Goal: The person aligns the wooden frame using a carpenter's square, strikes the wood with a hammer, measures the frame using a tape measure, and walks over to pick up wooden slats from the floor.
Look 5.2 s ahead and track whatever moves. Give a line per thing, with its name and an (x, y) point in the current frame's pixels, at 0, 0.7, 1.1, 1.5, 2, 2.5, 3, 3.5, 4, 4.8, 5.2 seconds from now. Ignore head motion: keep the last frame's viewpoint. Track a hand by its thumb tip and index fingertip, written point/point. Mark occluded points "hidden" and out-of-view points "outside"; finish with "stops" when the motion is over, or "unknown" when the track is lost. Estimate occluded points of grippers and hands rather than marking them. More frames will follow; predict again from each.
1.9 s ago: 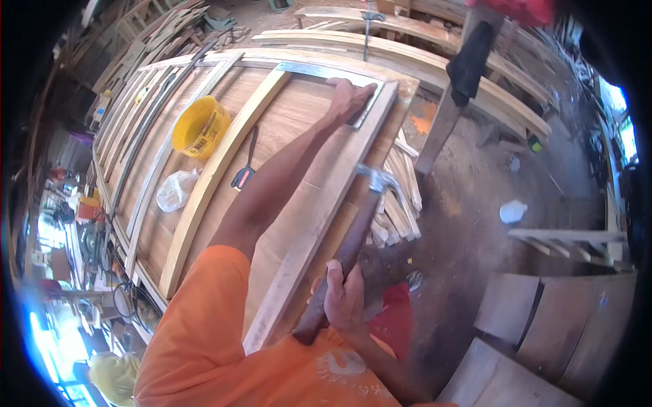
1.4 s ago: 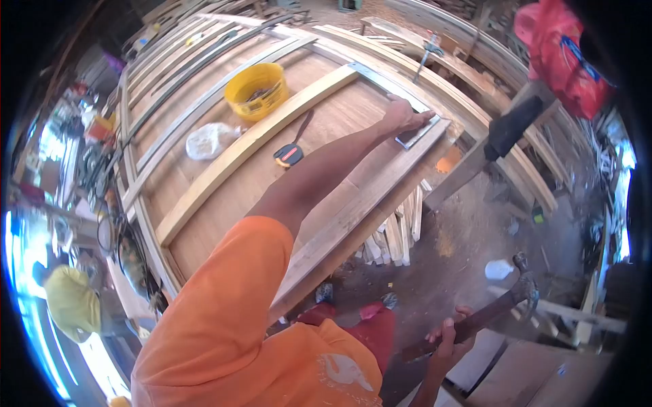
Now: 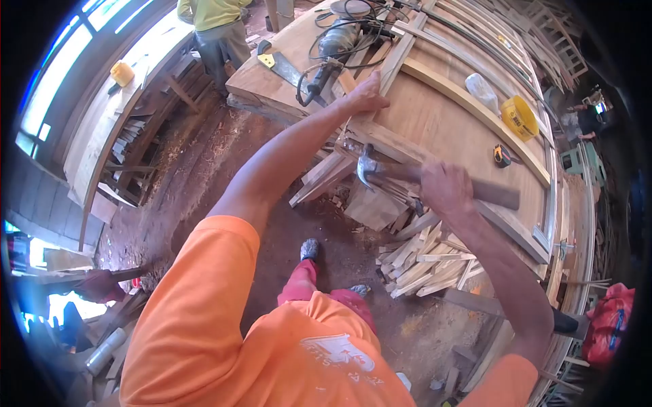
claw hammer with wooden handle: (433, 181) (394, 230) (401, 279) (403, 342) (401, 380) (414, 372) (426, 363) (414, 365) stops
left hand: (387, 102)/(376, 70) (389, 99)/(378, 68) (384, 101)/(376, 74) (501, 154)/(498, 114) (547, 233)/(549, 219) (544, 247)/(550, 235) (544, 247)/(551, 238) (545, 247)/(551, 240) (546, 246)/(552, 241) (555, 218)/(553, 205) (551, 228)/(550, 225)
right hand: (427, 179)/(431, 174) (405, 224)/(409, 219) (402, 305)/(410, 300) (369, 347)/(366, 351) (397, 370)/(394, 375) (406, 365)/(401, 368) (420, 362)/(416, 362) (407, 363)/(404, 363) (405, 365)/(402, 365) (416, 357)/(412, 358) (414, 359)/(410, 359)

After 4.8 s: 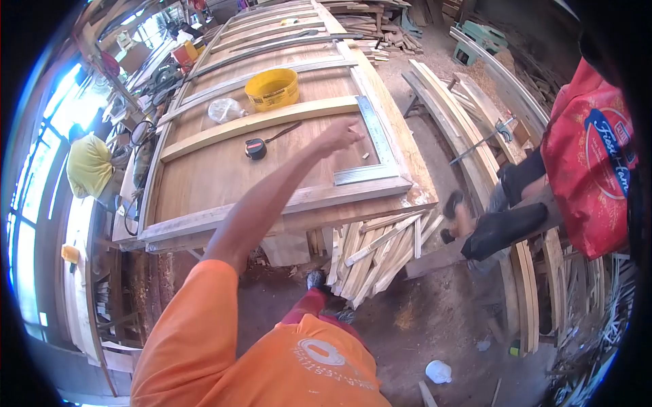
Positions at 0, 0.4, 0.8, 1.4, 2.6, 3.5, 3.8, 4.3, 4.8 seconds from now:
claw hammer with wooden handle: (377, 367) (377, 366) (376, 368) (368, 333) hidden hidden hidden hidden (398, 286)
left hand: (365, 134)/(361, 122) (381, 145)/(379, 143) (379, 145)/(374, 145) (365, 137)/(371, 128) (336, 133)/(350, 119) (361, 355)/(356, 340) (379, 355)/(374, 336) (378, 354)/(378, 330) (282, 237)/(287, 218)
right hand: (370, 363)/(369, 364) (369, 365)/(368, 367) (371, 370)/(371, 372) (357, 320)/(361, 324) (300, 346)/(301, 353) (396, 312)/(401, 312) (392, 312)/(398, 311) (399, 323)/(404, 322) (407, 310)/(406, 286)

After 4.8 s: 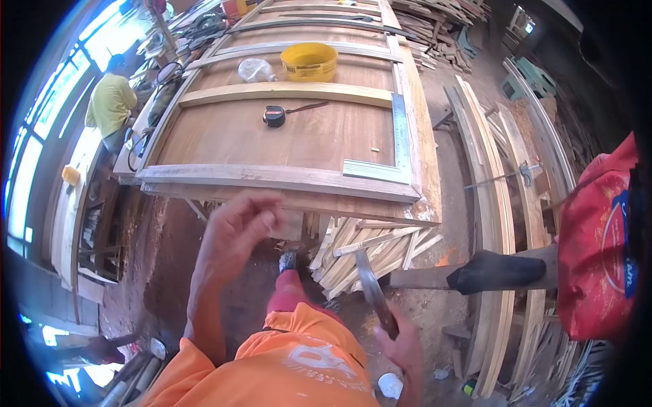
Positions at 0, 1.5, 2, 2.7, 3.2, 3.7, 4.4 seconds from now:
claw hammer with wooden handle: (375, 295) (255, 139) stops
metal carpenter's square: (401, 144) (400, 142) (364, 95) (354, 94) stops
black and yellow tape measure: (274, 116) (274, 116) (274, 116) (259, 80) (232, 93) (373, 81) (455, 136)
left hand: (269, 215)/(279, 197) (254, 113)/(265, 98) (261, 115)/(276, 96) (247, 88)/(250, 71) (203, 101)/(207, 94) (144, 126)/(148, 128) (155, 129)/(153, 137)
right hand: (375, 324)/(382, 300) (399, 155)/(417, 140) (366, 98)/(376, 97) (238, 73)/(247, 62) (208, 92)/(219, 86) (400, 75)/(403, 96) (443, 132)/(452, 141)

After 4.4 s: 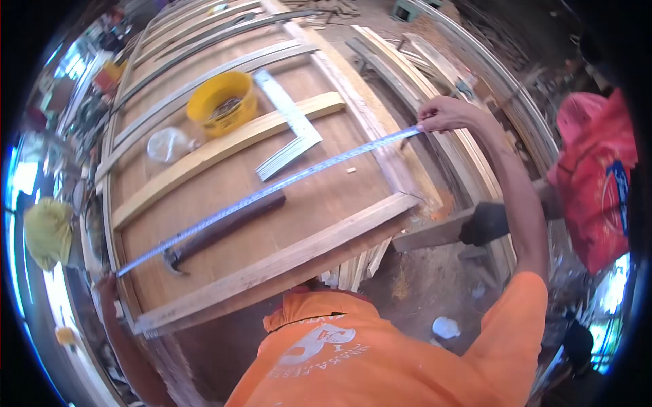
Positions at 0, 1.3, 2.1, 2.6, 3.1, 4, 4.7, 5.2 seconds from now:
black and yellow tape measure: (429, 121) (433, 145) (430, 146) (429, 146) (428, 145) (268, 183) (98, 261) (121, 261)
left hand: (110, 268)/(114, 276) (112, 268)/(115, 274) (111, 267)/(114, 273) (111, 267)/(115, 275) (110, 266)/(115, 274) (109, 271)/(112, 275) (80, 277)/(93, 252) (117, 257)/(110, 244)
right hand: (418, 123)/(426, 126) (427, 141)/(430, 137) (425, 140)/(429, 136) (425, 139)/(429, 137) (424, 138)/(428, 135) (207, 209)/(219, 178) (75, 261)/(91, 237) (181, 119)/(191, 120)

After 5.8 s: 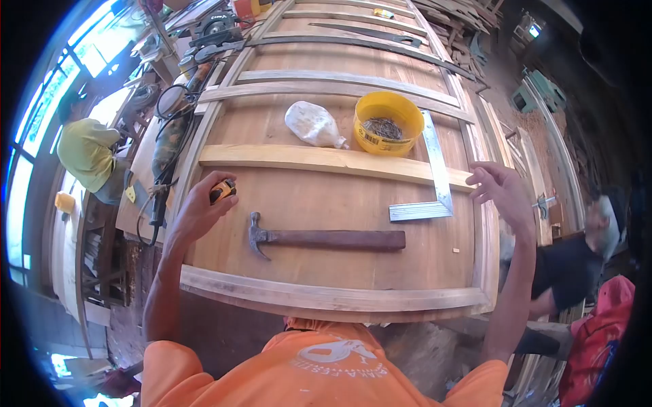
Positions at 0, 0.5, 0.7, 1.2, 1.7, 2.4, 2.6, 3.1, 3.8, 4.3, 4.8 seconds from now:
metal carpenter's square: (440, 177) (440, 177) (440, 177) (440, 177) (440, 177) (456, 181) (500, 213) (117, 268) (78, 249) (76, 197) (174, 234)
black and yellow tape measure: (222, 191) (238, 190) (241, 193) (240, 193) (235, 195) (235, 195) (235, 195) (227, 201) (152, 175) (126, 166) (94, 226)
left hand: (236, 195)/(232, 179) (248, 198)/(248, 178) (247, 205)/(247, 180) (247, 203)/(246, 174) (357, 237)/(370, 205) (445, 209)/(449, 201) (478, 255)/(480, 243) (140, 316)/(120, 294) (98, 289)/(88, 272) (85, 251)/(83, 236) (158, 286)/(158, 261)
right hand: (478, 166)/(472, 164) (481, 166)/(473, 165) (488, 158)/(481, 155) (509, 193)/(502, 189) (523, 309)/(523, 291) outside outside (218, 215)/(216, 190) (113, 183)/(116, 172) (133, 169)/(135, 160) (324, 377)/(334, 356)

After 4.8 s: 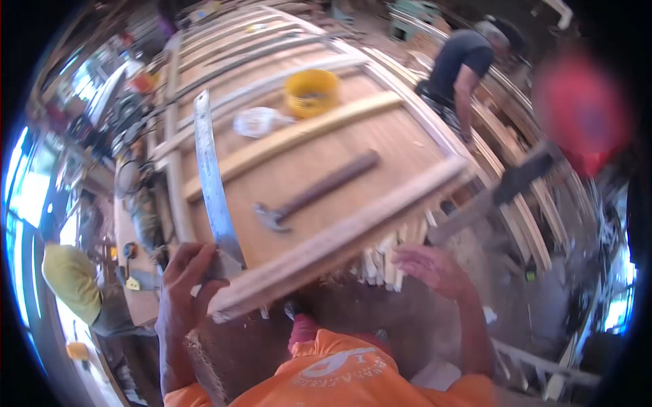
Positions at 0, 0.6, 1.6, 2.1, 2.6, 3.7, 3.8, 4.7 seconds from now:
metal carpenter's square: (217, 209) (441, 151) (491, 204) (499, 249) hidden (381, 19) (348, 27) (290, 51)
left hand: (219, 282)/(211, 244) (439, 175)/(439, 162) (490, 208)/(480, 205) (489, 249)/(496, 257) (503, 218)/(507, 227) (387, 33)/(379, 26) (356, 38)/(345, 32) (301, 65)/(291, 65)
right hand: (406, 265)/(399, 248) (471, 359)/(468, 355) (528, 215)/(523, 215) (541, 172)/(537, 171) (511, 130)/(506, 130) (446, 76)/(444, 78) (446, 81)/(445, 82) (428, 66)/(430, 70)

